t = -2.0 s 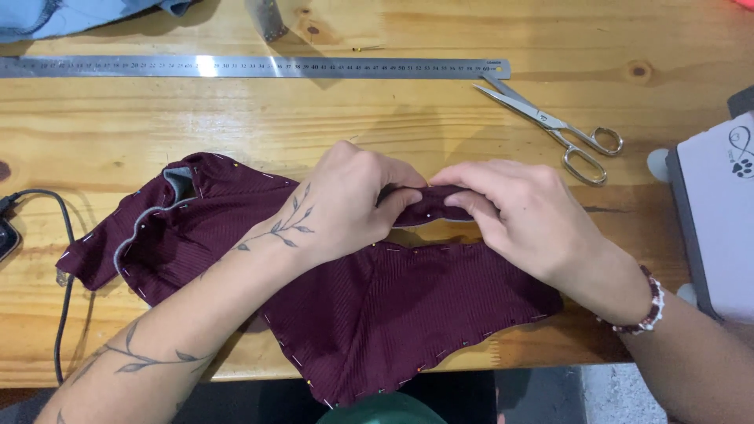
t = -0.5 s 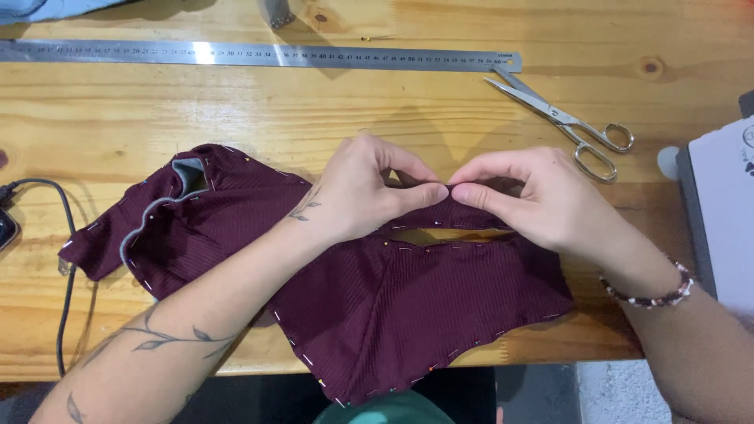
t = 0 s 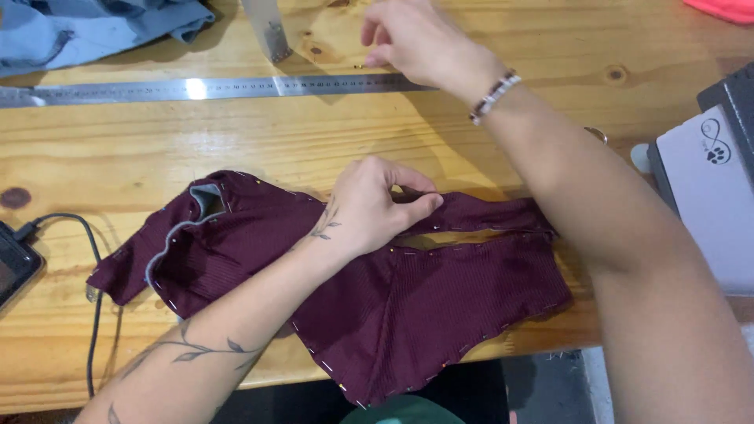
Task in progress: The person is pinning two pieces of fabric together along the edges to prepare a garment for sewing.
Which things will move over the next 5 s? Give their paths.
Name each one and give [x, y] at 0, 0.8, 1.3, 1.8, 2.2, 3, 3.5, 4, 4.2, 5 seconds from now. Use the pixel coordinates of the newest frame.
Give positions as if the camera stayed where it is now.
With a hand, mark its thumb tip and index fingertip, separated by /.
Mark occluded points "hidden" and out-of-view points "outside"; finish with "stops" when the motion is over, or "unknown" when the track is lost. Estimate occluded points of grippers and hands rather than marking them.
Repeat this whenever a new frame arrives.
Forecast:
maroon pinned garment: [351, 283] [355, 281] [358, 275] [359, 273] [361, 272] [361, 273] [359, 280] [362, 273] [365, 272] [379, 281]
yellow-headed sewing pin: hidden hidden [444, 187] [439, 187] [441, 188] [446, 211] [444, 226] [449, 200] stops
left hand: [437, 197]/[436, 198] [438, 202]/[438, 202] [434, 196]/[430, 197] [439, 196]/[430, 196] [428, 198]/[435, 191] [431, 218]/[443, 217] [438, 230]/[445, 226] [399, 223]/[442, 214] [479, 228]/[471, 215] [491, 201]/[501, 202]
right hand: [367, 64]/[370, 48] [439, 104]/[437, 88] [458, 187]/[464, 178] [456, 192]/[467, 190] [448, 201]/[455, 198] [450, 220]/[456, 216] [442, 228]/[448, 228] [484, 220]/[468, 205] [513, 213]/[489, 200] [514, 206]/[509, 204]

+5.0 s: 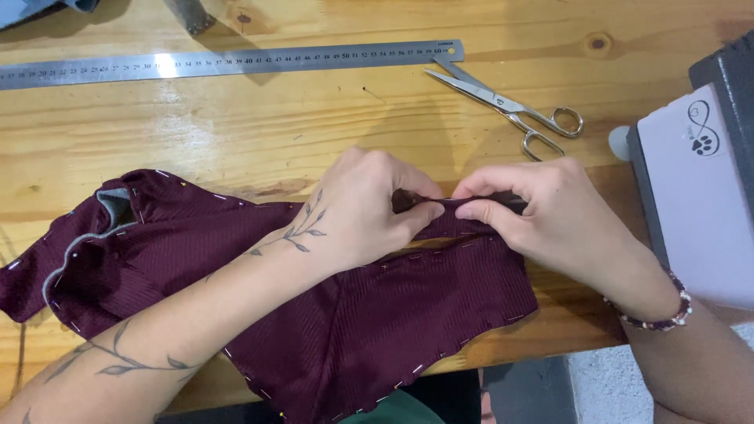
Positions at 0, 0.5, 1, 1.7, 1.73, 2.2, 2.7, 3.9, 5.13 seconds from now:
maroon pinned garment: [306, 300] [305, 292] [280, 295] [287, 296] [287, 297] [282, 298] [281, 298] [290, 324] [279, 292]
dark-headed sewing pin: [372, 94] [372, 94] [372, 94] [424, 204] [425, 205] [422, 204] [416, 205] [429, 213] [425, 233]
left hand: [435, 205]/[448, 204] [453, 208]/[447, 197] [421, 215]/[414, 207] [422, 215]/[412, 206] [422, 215]/[412, 205] [422, 215]/[413, 205] [422, 215]/[413, 207] [423, 224]/[427, 224] [410, 247]/[427, 237]
right hand: [464, 208]/[459, 206] [457, 228]/[462, 204] [358, 112]/[375, 90] [437, 196]/[445, 191] [437, 196]/[445, 192] [436, 206]/[444, 199] [440, 205]/[448, 204] [432, 218]/[437, 219] [425, 242]/[434, 236]

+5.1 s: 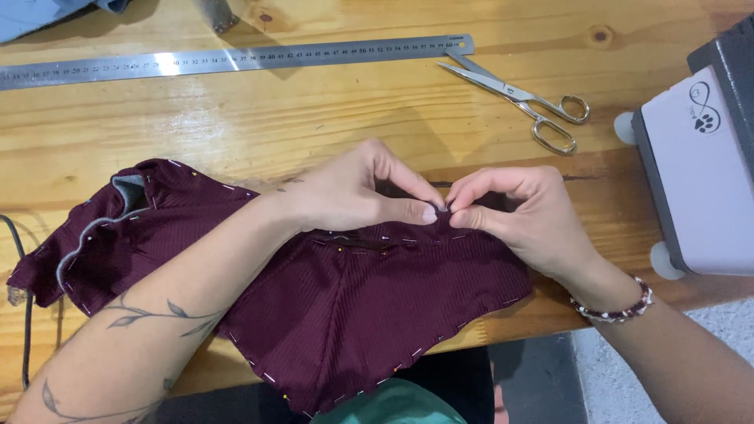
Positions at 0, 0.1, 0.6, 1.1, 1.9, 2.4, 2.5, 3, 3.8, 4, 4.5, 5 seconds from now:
maroon pinned garment: [306, 271] [306, 273] [298, 266] [296, 262] [296, 262] [296, 262] [296, 262] [296, 262] [296, 262] [307, 292] [322, 284] [325, 287]
clear plastic pin container: [217, 14] [217, 14] [217, 14] [217, 14] [327, 38] [327, 48] [322, 39] outside outside stops
silver sewing pin: hidden hidden hidden hidden hidden hidden hidden hidden [571, 111] [558, 179] [579, 174] [561, 176]
left hand: [435, 219]/[449, 212] [433, 217]/[445, 210] [354, 190]/[359, 164] outside [317, 79]/[333, 53] [333, 63]/[333, 55] [351, 56]/[339, 39] outside [482, 138]/[459, 139] [502, 190]/[501, 171] [522, 195]/[531, 175] [538, 193]/[543, 185]
right hand: [447, 218]/[455, 213] [451, 219]/[457, 186] [504, 190]/[500, 172] [390, 85]/[385, 79] [336, 62]/[324, 51] [331, 47]/[328, 47] [335, 37]/[336, 37] [394, 43]/[394, 37] [575, 127]/[572, 112] [574, 184]/[570, 172] [596, 177]/[592, 177] [576, 183]/[571, 182]

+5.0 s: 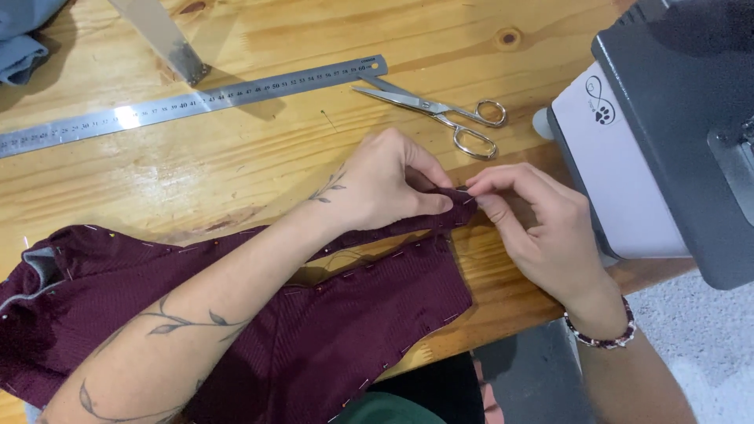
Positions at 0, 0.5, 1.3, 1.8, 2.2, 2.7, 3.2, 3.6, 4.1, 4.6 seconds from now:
maroon pinned garment: [259, 330] [260, 333] [262, 336] [263, 338] [264, 338] [268, 339] [259, 314] [260, 314] [260, 313] [244, 310]
silver sewing pin: [463, 188] [467, 189] [461, 189] [456, 189] [463, 205] [458, 207] [476, 196] [472, 212] [467, 224] [453, 190]
left hand: [451, 205]/[455, 197] [467, 209]/[459, 194] [465, 202]/[456, 198] [464, 203]/[452, 205] [465, 203]/[453, 206] [462, 209]/[448, 209] [453, 213]/[459, 200] [446, 230]/[462, 214] [446, 238]/[462, 224] [403, 205]/[402, 174]
right hand: [477, 194]/[473, 193] [482, 194]/[478, 193] [478, 194]/[474, 190] [473, 197]/[464, 189] [465, 211]/[473, 208] [459, 209]/[463, 211] [477, 201]/[484, 199] [473, 212]/[478, 212] [462, 238]/[478, 214] [483, 185]/[476, 185]

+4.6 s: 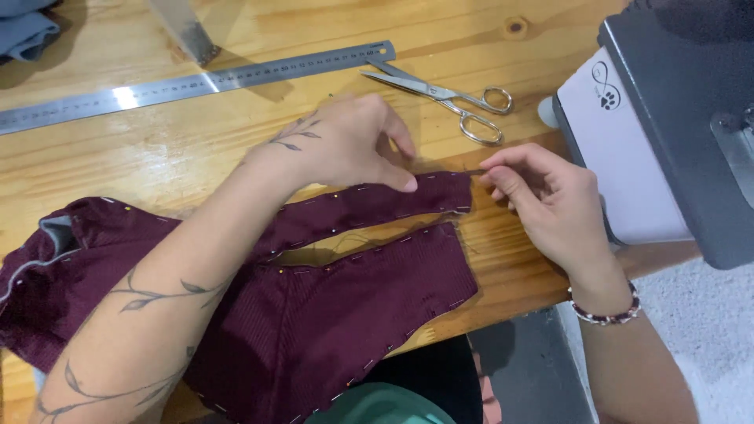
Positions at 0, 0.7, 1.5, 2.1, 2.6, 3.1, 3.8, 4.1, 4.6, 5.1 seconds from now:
maroon pinned garment: [253, 289] [198, 299] [198, 299] [198, 299] [198, 299] [194, 305] [233, 229] [227, 258] [204, 192] [246, 205]
left hand: [412, 188]/[411, 159] [279, 279]/[316, 241] [167, 413]/[174, 384] outside [96, 418]/outside outside outside outside/[10, 341] outside outside
right hand: [491, 170]/[484, 170] [427, 230]/[403, 193] outside [139, 142]/[142, 132] [271, 279]/[232, 223] [307, 241]/[261, 175] [337, 304]/[379, 183] [379, 283]/[410, 180] [290, 115]/[310, 49] [267, 184]/[283, 135]

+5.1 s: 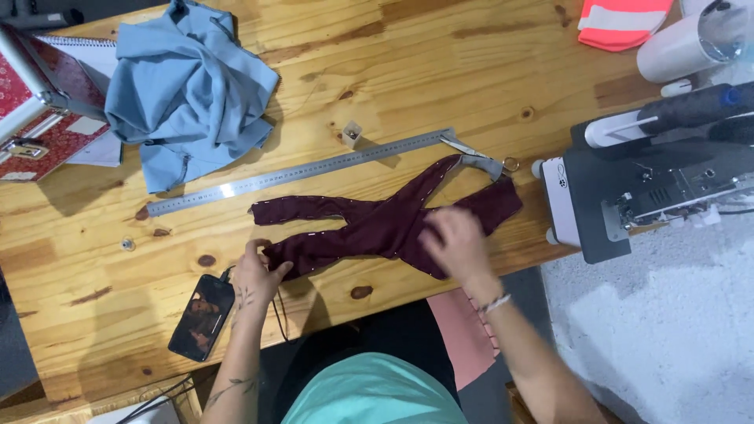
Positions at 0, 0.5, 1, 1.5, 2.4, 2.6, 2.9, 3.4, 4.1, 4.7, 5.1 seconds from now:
maroon pinned garment: [386, 227] [381, 231] [381, 247] [385, 241] [382, 232] stops
steel scissors: [474, 153] [474, 153] [474, 153] [474, 153] [474, 153] [500, 163] [503, 114] [510, 138] stops
left hand: [288, 264]/[268, 244] [294, 263]/[289, 238] [279, 286]/[279, 263] [331, 247]/[306, 214] [344, 237]/[317, 201] [341, 237]/[312, 200] [344, 232]/[320, 196] [313, 225]/[301, 198] [262, 306]/[257, 286] [299, 382]/[300, 364] [317, 388]/[318, 368]
right hand: [419, 236]/[424, 218] [410, 248]/[393, 225] [417, 259]/[409, 250] [416, 229]/[425, 195] [451, 160]/[455, 148] [460, 161]/[464, 138] [482, 138]/[486, 111] [440, 201]/[452, 172] [511, 256]/[522, 245] [475, 280]/[499, 259] [471, 281]/[498, 258]

